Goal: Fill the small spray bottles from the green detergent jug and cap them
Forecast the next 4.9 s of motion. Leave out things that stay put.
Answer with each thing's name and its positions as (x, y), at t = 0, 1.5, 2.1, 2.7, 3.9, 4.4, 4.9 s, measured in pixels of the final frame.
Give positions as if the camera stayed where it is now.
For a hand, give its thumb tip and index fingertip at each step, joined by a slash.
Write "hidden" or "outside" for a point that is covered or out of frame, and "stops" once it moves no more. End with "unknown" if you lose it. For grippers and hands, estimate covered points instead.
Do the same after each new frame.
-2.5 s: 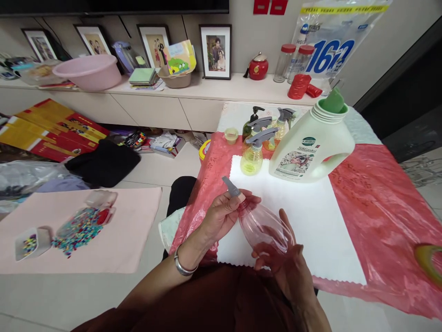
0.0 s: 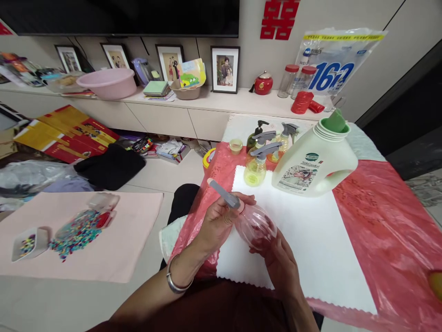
clear pink spray bottle: (255, 226) (243, 193) stops
grey and pink trigger spray head: (226, 196) (245, 175) stops
left hand: (241, 208)/(245, 198) (252, 213)/(232, 180) (244, 234)/(247, 222) (243, 231)/(242, 246) (244, 235)/(238, 255) (246, 233)/(241, 255) (256, 211)/(253, 236)
right hand: (274, 238)/(265, 218) (268, 244)/(275, 222) (269, 249)/(265, 239) (258, 251)/(256, 266) (272, 244)/(265, 268) (289, 246)/(279, 270) (296, 227)/(282, 248)

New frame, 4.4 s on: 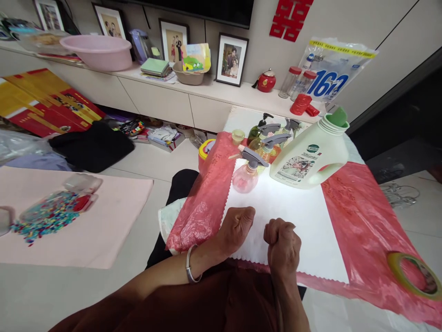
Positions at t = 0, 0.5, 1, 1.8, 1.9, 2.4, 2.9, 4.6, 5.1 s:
clear pink spray bottle: (245, 179) (245, 179) (245, 179) (245, 179) (245, 179) (245, 179) (245, 179) (250, 190) (250, 192)
grey and pink trigger spray head: (252, 158) (252, 158) (252, 158) (252, 158) (252, 158) (252, 158) (252, 158) (260, 178) (262, 178)
left hand: (254, 207)/(244, 230) (267, 187)/(258, 213) (263, 189)/(256, 216) (261, 191)/(254, 218) (260, 191)/(254, 218) (249, 189)/(248, 217) (238, 185)/(232, 183) (272, 193)/(262, 190) unknown
right hand: (290, 220)/(277, 244) (299, 202)/(282, 224) (294, 204)/(279, 226) (286, 204)/(274, 225) (285, 203)/(273, 224) (287, 204)/(276, 227) (269, 190)/(269, 196) (255, 183)/(268, 165) (260, 183)/(257, 175)

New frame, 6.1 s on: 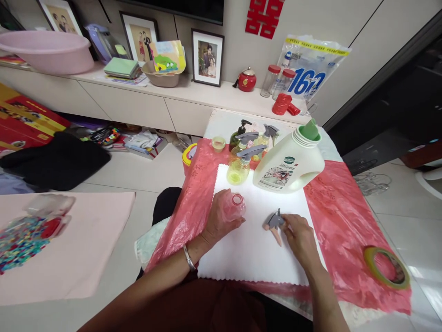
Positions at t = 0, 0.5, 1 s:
right hand: (283, 223)/(279, 218) (309, 183)/(314, 173) (307, 174)/(309, 173)

